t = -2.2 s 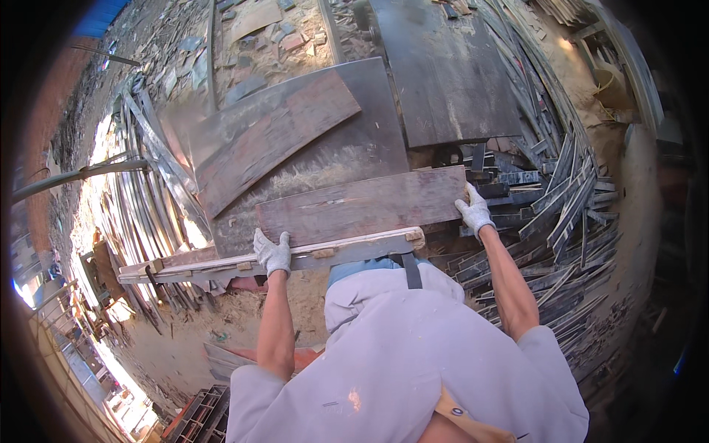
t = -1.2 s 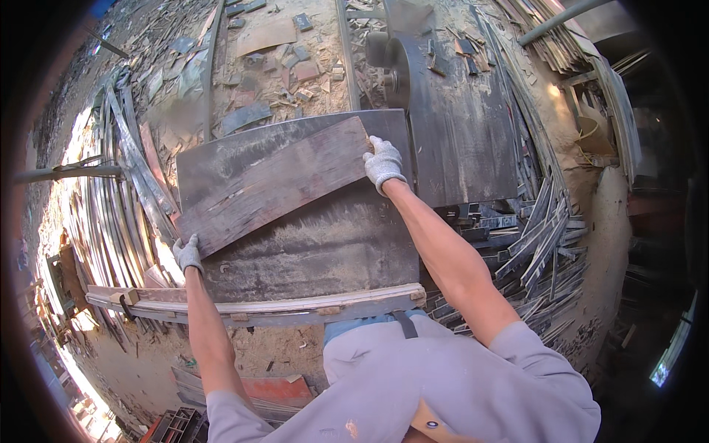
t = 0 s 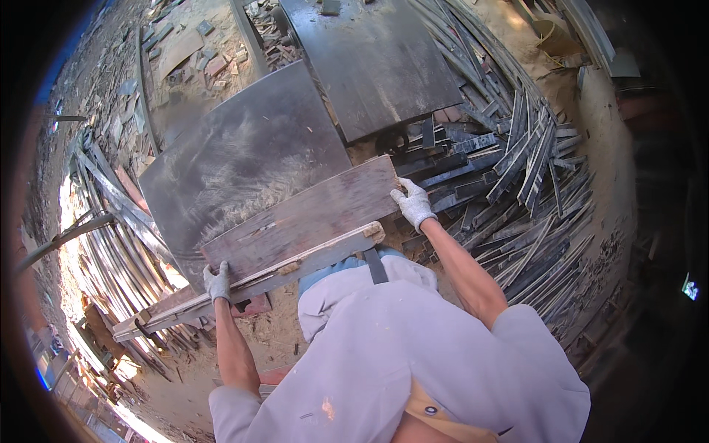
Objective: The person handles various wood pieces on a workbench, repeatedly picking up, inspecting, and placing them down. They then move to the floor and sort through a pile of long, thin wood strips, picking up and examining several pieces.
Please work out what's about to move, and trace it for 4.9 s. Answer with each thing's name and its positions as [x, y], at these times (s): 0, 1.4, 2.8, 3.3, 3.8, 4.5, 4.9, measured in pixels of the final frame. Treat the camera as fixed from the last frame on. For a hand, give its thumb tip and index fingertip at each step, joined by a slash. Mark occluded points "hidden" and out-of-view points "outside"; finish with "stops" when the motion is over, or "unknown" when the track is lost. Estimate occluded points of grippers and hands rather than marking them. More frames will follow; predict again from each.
reddish-brown plywood board: [304, 218] [297, 204] [283, 190] [317, 253] [346, 303] [376, 290] [369, 288]
sliding metal saw table with fence: [246, 172] [241, 171] [246, 152] [315, 196] [313, 270] [310, 273] [305, 268]
small plywood offcuts: hidden hidden [401, 184] [591, 351] hidden hidden hidden
left hand: [222, 264]/[208, 266] [286, 231]/[277, 224] [273, 216]/[266, 206] [314, 274]/[302, 269] [348, 323]/[342, 316] [352, 322]/[345, 314] [349, 317]/[345, 309]
right hand: [390, 193]/[394, 178] [403, 178]/[387, 159] [405, 203]/[410, 192] [564, 346]/[562, 342] [410, 281]/[417, 262] [442, 269]/[446, 254] [436, 262]/[443, 248]

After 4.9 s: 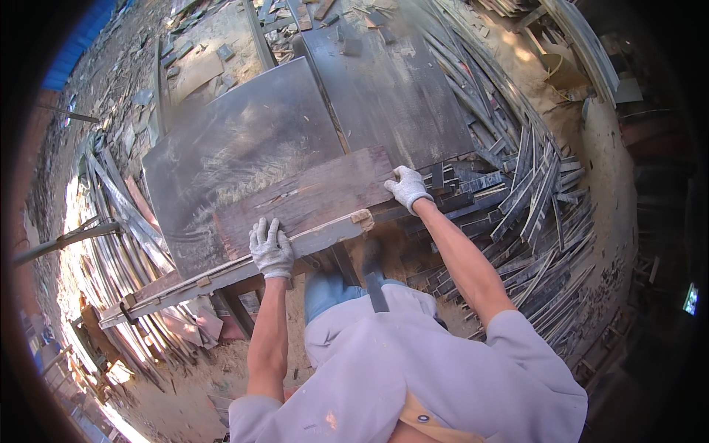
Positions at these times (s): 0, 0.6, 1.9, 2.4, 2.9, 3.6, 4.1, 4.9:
reddish-brown plywood board: [305, 199] [302, 204] [331, 244] [354, 332] [380, 334] [380, 323] [376, 322] [363, 334]
sliding metal saw table with fence: [244, 164] [239, 168] [313, 196] [307, 281] [308, 298] [302, 289] [297, 296] [303, 308]
left hand: [280, 234]/[275, 221] [275, 238]/[272, 226] [308, 277]/[299, 264] [320, 352]/[303, 345] [330, 359]/[308, 353] [332, 347]/[305, 348] [328, 348]/[303, 350] [327, 351]/[303, 353]
right hand: [385, 185]/[395, 174] [394, 200]/[392, 173] [567, 401]/[563, 398] [419, 322]/[427, 303] [442, 324]/[444, 307] [441, 307]/[447, 290] stops

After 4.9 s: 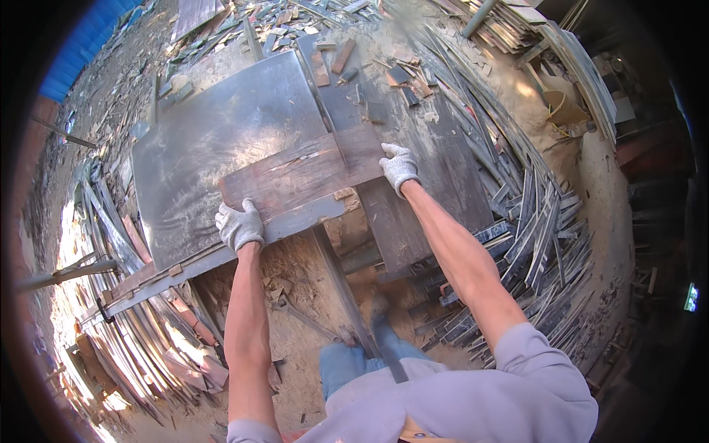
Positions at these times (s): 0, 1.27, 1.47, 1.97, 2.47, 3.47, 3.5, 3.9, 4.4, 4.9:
reddish-brown plywood board: [286, 181] [330, 276] [346, 304] [383, 295] [373, 277] [364, 287] [364, 287] [347, 288] [360, 328] [406, 387]
sliding metal saw table with fence: [230, 155] [267, 240] [278, 263] [276, 264] [265, 254] [258, 277] [257, 278] [256, 264] [308, 304] [331, 371]
small plywood offcuts: hidden hidden hidden hidden hidden hidden hidden [431, 311] [610, 426] hidden
left hand: [245, 201]/[221, 205] [294, 304]/[268, 301] [310, 326]/[282, 324] [349, 324]/[320, 319] [336, 306]/[308, 303] [327, 318]/[308, 318] [326, 320]/[307, 319] [322, 314]/[302, 311] [341, 345]/[325, 342] [386, 403]/[367, 400]
right hand: [378, 162]/[381, 145] [473, 292]/[473, 283] [411, 297]/[415, 277] [438, 291]/[440, 270] [427, 270]/[435, 254] [422, 269]/[430, 255] [420, 269]/[430, 256] [435, 329]/[442, 308] [597, 426]/[592, 423] [457, 379]/[460, 363]

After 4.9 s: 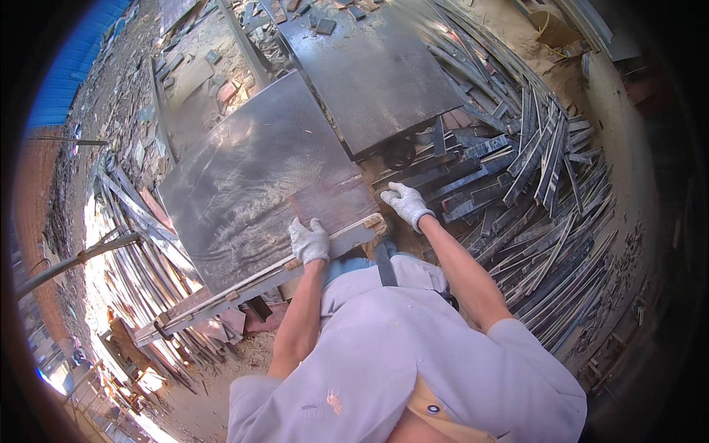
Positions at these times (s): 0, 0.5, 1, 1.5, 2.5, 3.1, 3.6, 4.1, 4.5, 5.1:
reddish-brown plywood board: [333, 203] [364, 189] [363, 187] [357, 177] [353, 191] [339, 183] [325, 179] [353, 222] [391, 279] [599, 364]
sliding metal saw table with fence: [257, 181] [256, 176] [256, 176] [246, 177] [248, 194] [240, 192] [226, 189] [256, 225] [325, 239] [362, 312]
small plywood offcuts: hidden hidden hidden hidden hidden hidden [368, 166] [398, 221] [406, 276] [600, 365]
left hand: [313, 218]/[296, 217] [344, 211]/[331, 208] [345, 211]/[331, 212] [336, 202]/[328, 203] [332, 216]/[324, 220] [324, 211]/[314, 214] [320, 194]/[310, 196] [348, 240]/[338, 240] [393, 280]/[378, 272] [437, 330]/[432, 319]
right hand: [388, 196]/[395, 185] [398, 189]/[402, 173] [398, 185]/[403, 172] [391, 174]/[398, 159] [388, 185]/[396, 172] [381, 177]/[389, 165] [385, 177]/[395, 159] [405, 238]/[415, 210] [399, 295]/[418, 270] [583, 365]/[581, 357]

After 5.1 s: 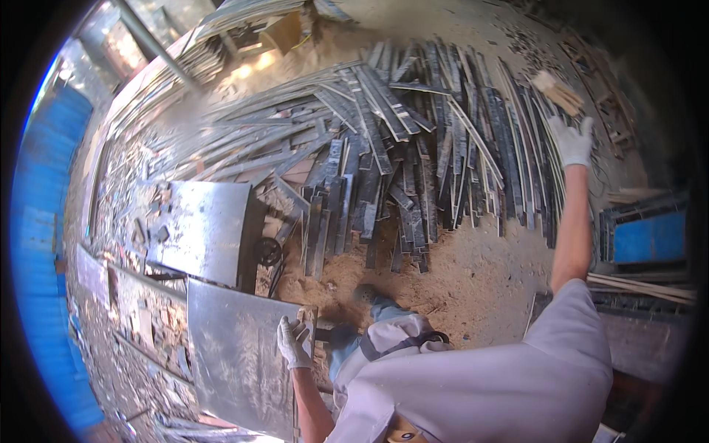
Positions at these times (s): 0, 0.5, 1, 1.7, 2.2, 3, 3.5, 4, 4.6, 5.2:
sliding metal saw table with fence: [241, 354] [234, 385] stops
left hand: [283, 322]/[287, 317] [336, 381]/[343, 379] [485, 348]/[487, 345] [490, 352]/[491, 350] [487, 403]/[484, 404] [501, 421]/[495, 421] [493, 431]/[492, 426] outside outside outside
right hand: [548, 127]/[537, 126] [401, 248]/[399, 250] [322, 319]/[312, 315] [357, 410]/[356, 412] [346, 388]/[347, 383] [391, 425]/[386, 422] [403, 427]/[399, 424] outside [381, 426]/[381, 422] outside

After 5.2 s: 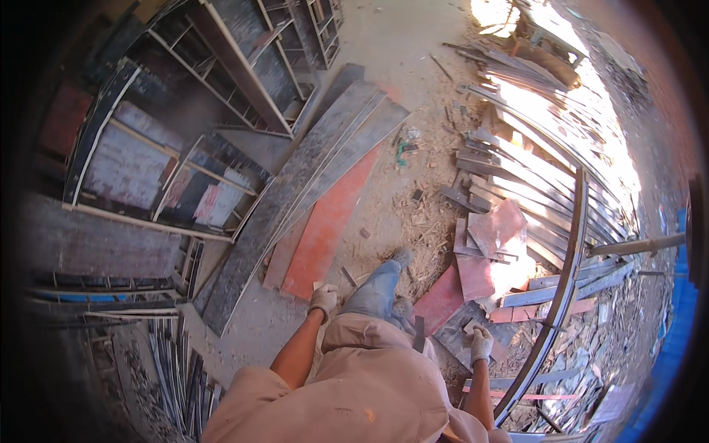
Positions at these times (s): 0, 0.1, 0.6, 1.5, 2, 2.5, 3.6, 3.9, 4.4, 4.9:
left hand: [336, 293]/[337, 288] [325, 317]/[325, 313] [285, 356]/[284, 354] [213, 372]/[216, 369] [190, 339]/[192, 340] [191, 347]/[192, 344] [218, 337]/[219, 334] [265, 303]/[263, 307] [442, 280]/[443, 280] [562, 305]/[577, 301]
right hand: [479, 329]/[476, 326] [474, 334]/[471, 332] [441, 356]/[440, 356] [254, 322]/[259, 326] [239, 359]/[241, 363] [237, 406]/[238, 406] [295, 408]/[298, 403] [330, 413]/[328, 409] [448, 372]/[441, 367] [514, 310]/[518, 292]

